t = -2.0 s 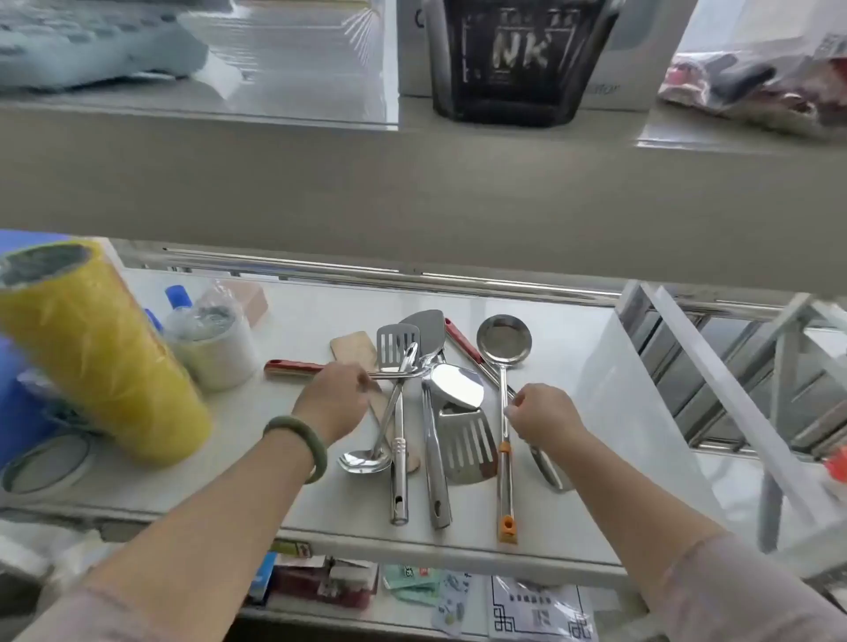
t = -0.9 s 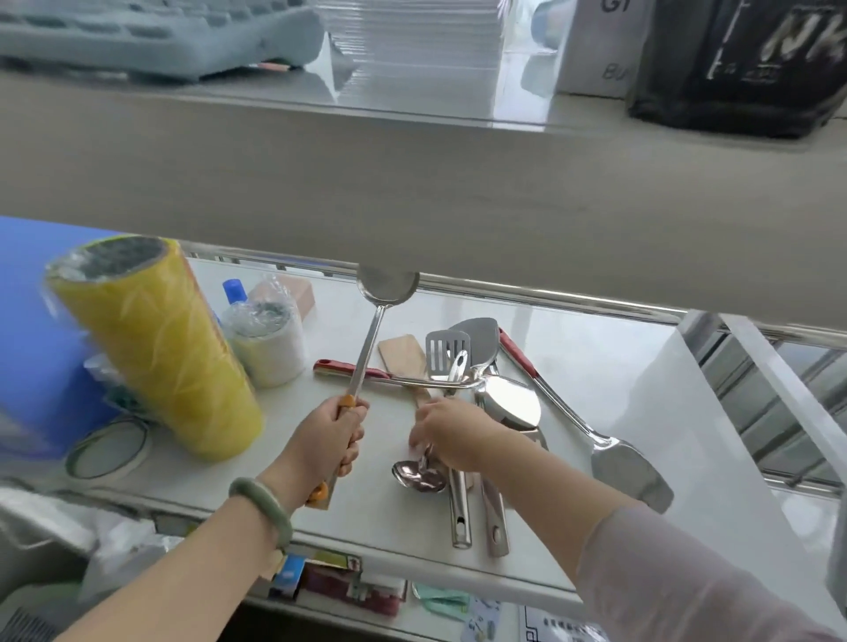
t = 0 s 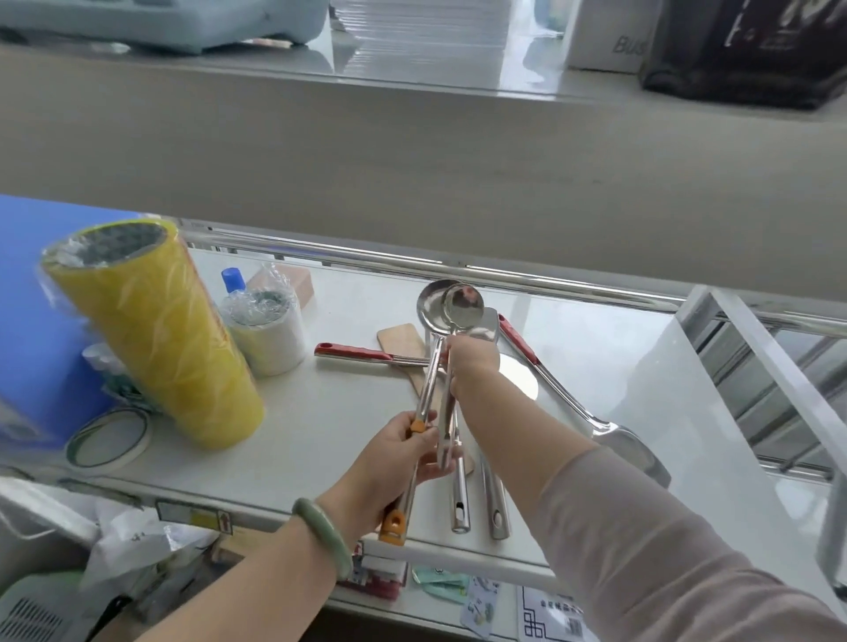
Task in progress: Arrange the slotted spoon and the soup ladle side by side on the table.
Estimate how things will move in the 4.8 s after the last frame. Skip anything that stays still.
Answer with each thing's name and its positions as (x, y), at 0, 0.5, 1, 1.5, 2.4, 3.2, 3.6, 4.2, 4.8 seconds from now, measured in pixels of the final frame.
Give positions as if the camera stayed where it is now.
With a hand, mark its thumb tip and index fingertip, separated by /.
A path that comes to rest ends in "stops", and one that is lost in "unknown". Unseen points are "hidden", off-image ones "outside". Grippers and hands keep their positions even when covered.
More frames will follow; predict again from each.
large steel ladle with orange-trimmed handle: (423, 404) (610, 421) (711, 460) (697, 448) (737, 438) stops
small steel ladle: (450, 373) (602, 370) (688, 417) (676, 406) (685, 401) stops
rounded solid steel spatula: (421, 363) (421, 363) (428, 363) (421, 369) (392, 371) (484, 445) (440, 421) (417, 430) (493, 423)
long solid steel spatula: (577, 406) (577, 406) (577, 406) (577, 406) (590, 384) (522, 420) (464, 409) (438, 430) (515, 423)
solid steel spatula: (488, 457) (488, 457) (488, 457) (488, 457) (488, 457) (488, 457) (488, 457) (502, 418) (543, 422)
left hand: (437, 427)/(447, 419) (572, 444)/(574, 434) (402, 374)/(414, 342) (397, 367)/(401, 364) (401, 376)/(407, 377) (499, 413)/(521, 431) (469, 421)/(467, 426) (441, 432)/(444, 434) (507, 433)/(520, 432)
right hand: (447, 348)/(451, 345) (589, 371)/(580, 375) (689, 442)/(684, 440) (672, 421)/(671, 420) (595, 392)/(584, 390) (521, 369)/(512, 384) (534, 345)/(517, 329) (483, 426)/(495, 429) (510, 420)/(513, 443)

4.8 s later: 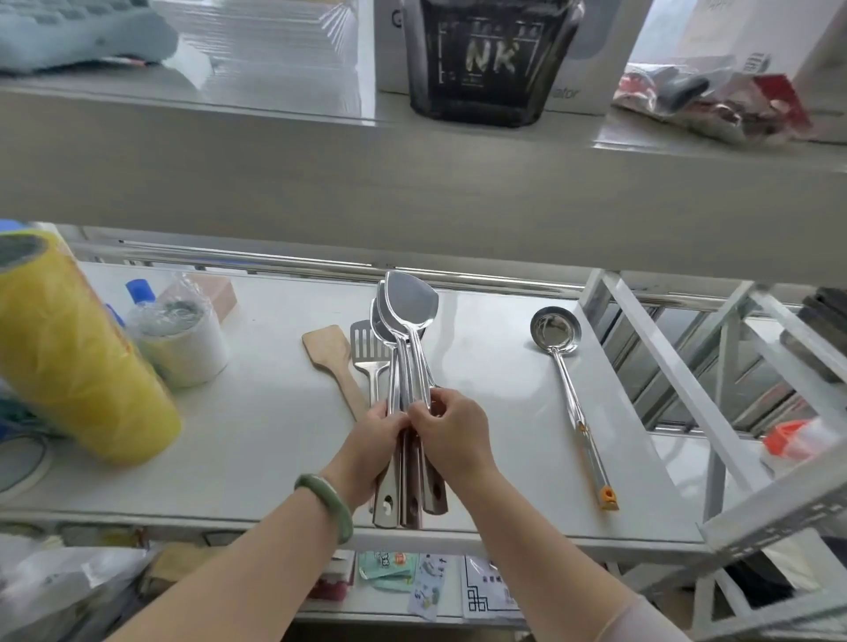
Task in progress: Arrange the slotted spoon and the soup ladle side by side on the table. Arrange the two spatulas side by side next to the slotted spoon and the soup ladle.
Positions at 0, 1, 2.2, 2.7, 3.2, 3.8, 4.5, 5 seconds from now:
rounded solid steel spatula: (393, 404) (574, 380) (525, 399) stops
long solid steel spatula: (408, 400) (550, 387) (530, 399) stops
solid steel spatula: (423, 393) (529, 391) (543, 387) stops
slotted steel turner: (373, 397) (373, 397) (383, 406) (362, 373) (387, 370) (436, 395) (457, 390) (497, 384)
wide slotted steel turner: (431, 387) (431, 387) (437, 382) (425, 352) (464, 304) (458, 393) (473, 387) (511, 378)
wooden spatula: (351, 390) (351, 390) (351, 390) (351, 390) (351, 390) (351, 390) (351, 390) (369, 383)
left hand: (416, 414)/(427, 412) (519, 383)/(530, 401) (393, 443)/(372, 425) (368, 413)/(359, 404) (392, 391)/(394, 396) (451, 424)/(444, 426) (432, 418)/(446, 410) (405, 427)/(380, 399)
right hand: (417, 402)/(422, 422) (500, 414)/(510, 380) (442, 394)/(437, 372) (457, 373)/(422, 350) (473, 278)/(467, 278) (450, 359)/(449, 364) (450, 406)/(448, 406) (487, 391)/(506, 386)

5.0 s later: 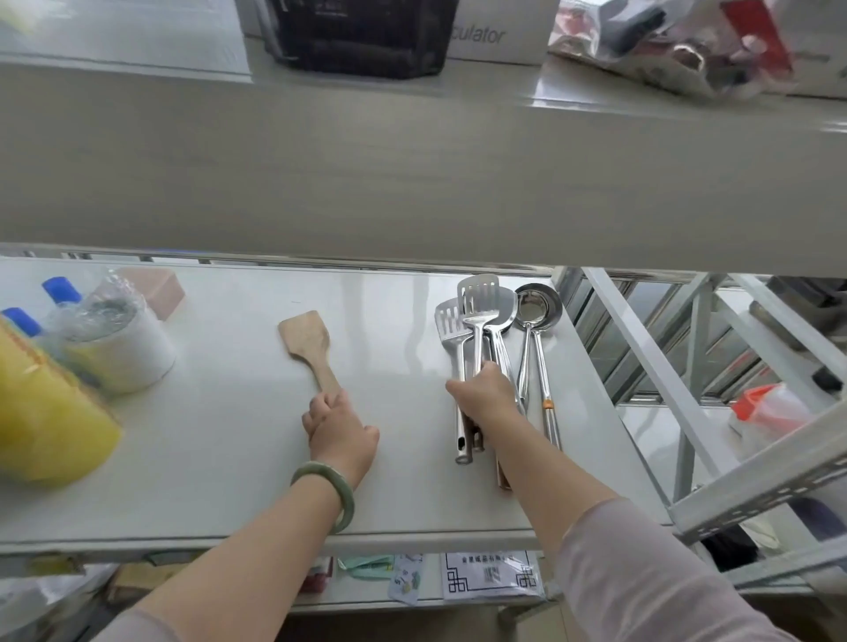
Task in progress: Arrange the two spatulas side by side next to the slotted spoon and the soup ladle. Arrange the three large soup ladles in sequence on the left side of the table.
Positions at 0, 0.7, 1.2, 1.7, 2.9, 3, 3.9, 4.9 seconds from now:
large steel ladle with orange-trimmed handle: (545, 384) (545, 384) (559, 379) (564, 377) (557, 375) stops
rounded solid steel spatula: (499, 364) (499, 364) (499, 364) (546, 387) (543, 385) (550, 383) (374, 379) (218, 393)
long solid steel spatula: (503, 364) (503, 364) (503, 364) (550, 387) (546, 385) (553, 383) (378, 378) (168, 398)
solid steel spatula: (508, 364) (508, 364) (508, 364) (546, 385) (546, 381) (553, 381) (384, 376) (228, 389)
slotted steel turner: (462, 375) (470, 384) (489, 385) (511, 388) (482, 389) stops
wide slotted steel turner: (476, 368) (479, 383) (496, 378) (518, 386) (497, 383) (501, 381) (500, 388) (500, 388)
wooden spatula: (326, 380) (441, 382) (462, 383) (481, 387) (446, 394) stops
left hand: (367, 424)/(341, 394) (468, 433)/(457, 399) (467, 442)/(495, 383) (519, 434)/(519, 391) (492, 447)/(496, 394) (491, 450)/(497, 395) (375, 396)/(416, 425) (165, 442)/(153, 414)
right hand: (452, 382)/(474, 374) (482, 377)/(492, 366) (540, 405)/(537, 373) (532, 390)/(543, 368) (522, 401)/(557, 350) (537, 398)/(567, 352) (369, 386)/(366, 380) (206, 404)/(220, 382)

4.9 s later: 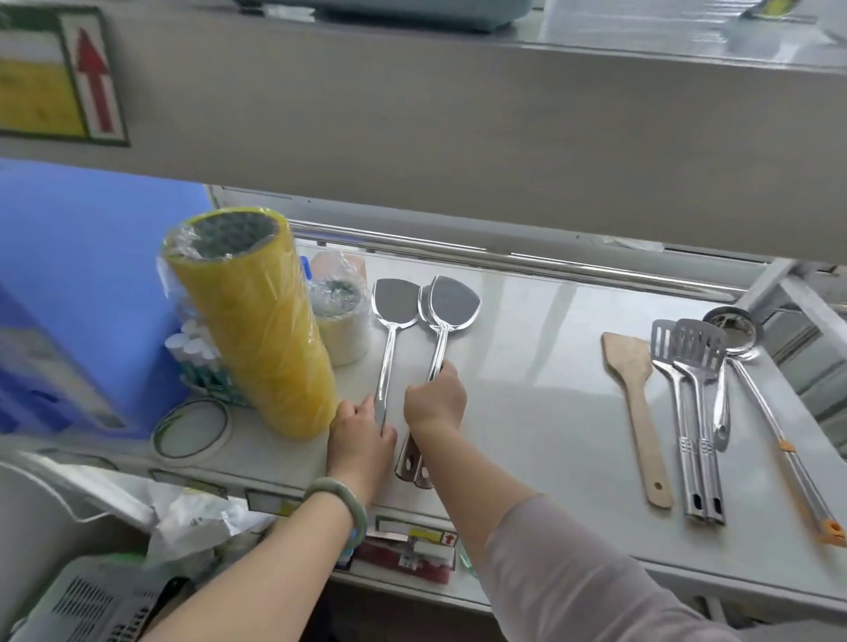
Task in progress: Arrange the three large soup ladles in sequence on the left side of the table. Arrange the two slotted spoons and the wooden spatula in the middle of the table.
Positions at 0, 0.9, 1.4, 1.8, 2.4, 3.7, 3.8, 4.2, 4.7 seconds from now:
rounded solid steel spatula: (429, 380) (446, 385) (448, 384) stops
solid steel spatula: (435, 377) (506, 392) (521, 390) stops
slotted steel turner: (682, 420) (682, 420) (682, 420) (682, 420) (682, 420) (628, 380) (586, 388) (591, 406) (594, 401)
wide slotted steel turner: (703, 420) (703, 420) (703, 420) (703, 420) (704, 423) (689, 371) (653, 378) (636, 400) (652, 400)
wooden spatula: (641, 417) (641, 417) (641, 417) (641, 417) (660, 418) outside stops
left hand: (385, 418)/(369, 390) (449, 433)/(430, 385) (458, 437)/(438, 388) (461, 436)/(441, 389) (700, 474)/(682, 437) (660, 434)/(627, 441) (625, 434)/(596, 445) (611, 454)/(580, 456) (618, 456)/(585, 415)
right hand: (419, 388)/(425, 370) (500, 400)/(510, 382) (518, 419)/(526, 382) (514, 412)/(532, 379) (714, 448)/(724, 433) (696, 406)/(695, 405) (661, 405)/(660, 413) (639, 429)/(640, 422) (656, 426)/(650, 422)

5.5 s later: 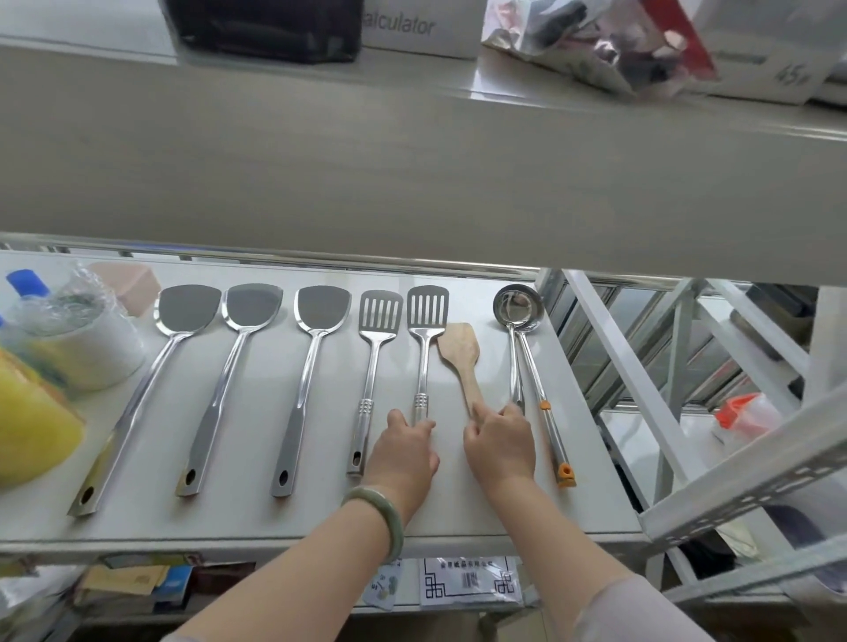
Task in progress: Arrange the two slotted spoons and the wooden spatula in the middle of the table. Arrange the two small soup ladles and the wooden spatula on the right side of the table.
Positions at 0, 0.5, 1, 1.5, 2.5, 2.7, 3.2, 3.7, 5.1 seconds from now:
large steel ladle with orange-trimmed handle: (537, 384) (537, 382) (522, 385) (505, 382) (489, 362) (494, 357) (481, 395) (478, 390) (475, 386)
small steel ladle: (513, 357) (513, 357) (513, 357) (492, 354) (463, 364) (495, 380) (544, 398) (517, 400) (517, 407)
wooden spatula: (472, 394) (483, 400) (483, 400) (483, 400) (480, 396) (510, 392) (558, 397) (564, 421) (564, 421)
left hand: (429, 441)/(432, 414) (458, 434)/(455, 406) (533, 450)/(520, 441) (509, 441)/(518, 446) (464, 461)/(479, 429) (469, 457)/(480, 431) (488, 479)/(495, 472) (499, 463)/(481, 470) (134, 454)/(141, 397)
right hand: (476, 419)/(473, 399) (532, 409)/(544, 385) (516, 409)/(514, 416) (504, 382)/(515, 389) (492, 394)/(495, 395) (517, 405)/(531, 406) (554, 427)/(558, 413) (518, 424)/(522, 426) (197, 449)/(209, 397)

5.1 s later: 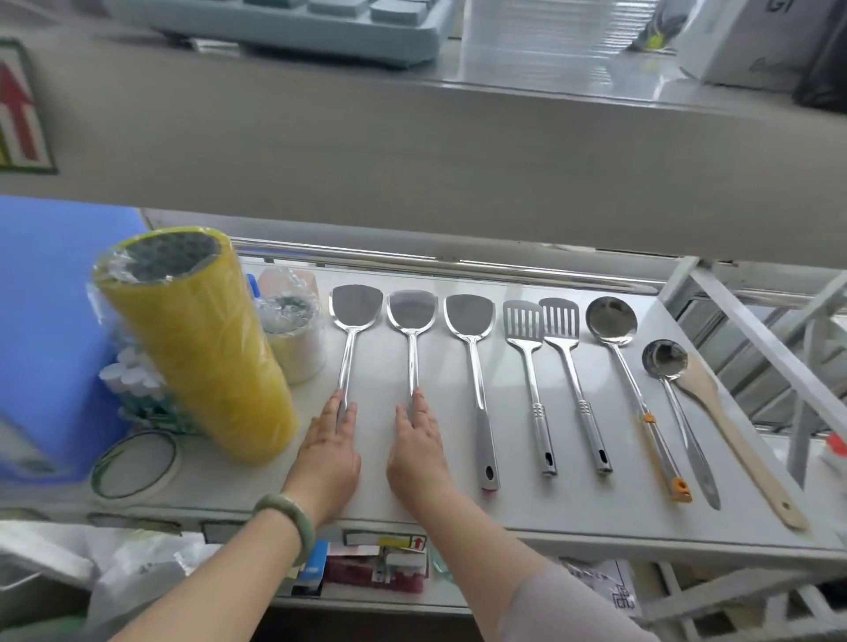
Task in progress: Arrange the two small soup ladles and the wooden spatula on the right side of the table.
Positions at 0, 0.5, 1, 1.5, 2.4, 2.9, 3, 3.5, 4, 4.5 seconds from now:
small steel ladle: (682, 418) (682, 418) (682, 418) (682, 418) (682, 418) (682, 418) (682, 418) (690, 417) (712, 423) (724, 430)
slotted steel turner: (533, 388) (533, 388) (533, 388) (533, 388) (540, 388) (541, 389) (545, 388) (553, 387) stops
wide slotted steel turner: (577, 387) (577, 387) (577, 387) (576, 383) (587, 390) (591, 391) (594, 390) stops
left hand: (353, 442)/(350, 391) (380, 436)/(384, 393) (434, 443)/(424, 399) (480, 441)/(479, 404) (564, 445)/(540, 435) (563, 443)/(536, 426) (575, 436)/(545, 401) (700, 467)/(658, 431) (701, 461)/(670, 437) (707, 463)/(677, 443)
right hand: (408, 441)/(406, 395) (438, 418)/(439, 378) (477, 431)/(474, 390) (566, 412)/(566, 385) (604, 433)/(608, 434) (604, 430)/(612, 427) (619, 419)/(624, 405) (701, 455)/(700, 434) (724, 455)/(718, 455) (767, 464)/(757, 453)

